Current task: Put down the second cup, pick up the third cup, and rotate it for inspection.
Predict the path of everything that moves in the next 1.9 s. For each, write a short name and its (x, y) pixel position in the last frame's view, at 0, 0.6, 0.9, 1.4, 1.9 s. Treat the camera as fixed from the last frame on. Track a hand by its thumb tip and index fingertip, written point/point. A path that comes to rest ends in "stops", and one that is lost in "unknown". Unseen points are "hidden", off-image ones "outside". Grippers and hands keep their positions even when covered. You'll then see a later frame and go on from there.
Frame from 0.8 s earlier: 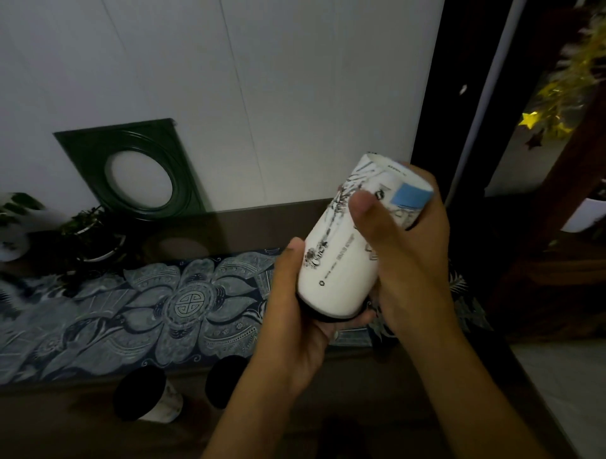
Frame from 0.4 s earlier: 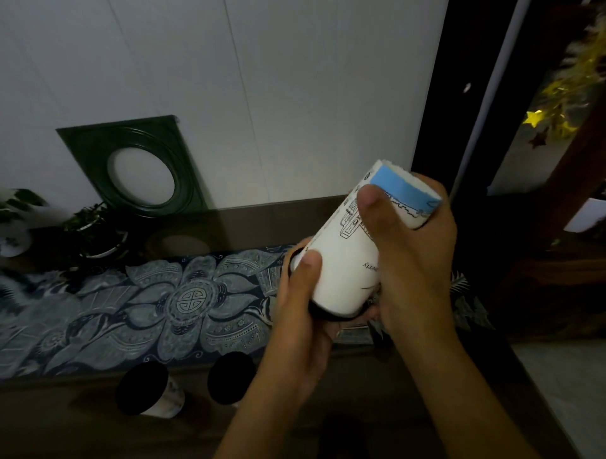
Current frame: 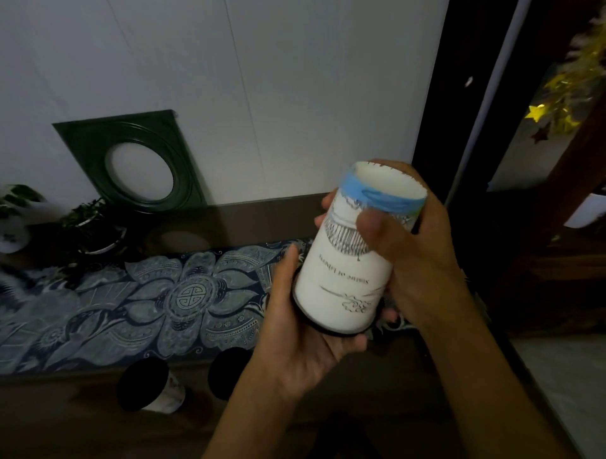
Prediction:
white illustrated paper cup with black lid: (358, 249) (327, 239) (344, 263) (347, 350) (350, 365)
left hand: (309, 249)/(368, 262) (303, 249)/(315, 244) (300, 266)/(322, 263) (330, 341)/(336, 353) (333, 359)/(337, 369)
right hand: (357, 213)/(357, 175) (312, 291)/(345, 207) (346, 283)/(362, 239) (366, 337)/(355, 341) (367, 354)/(356, 358)

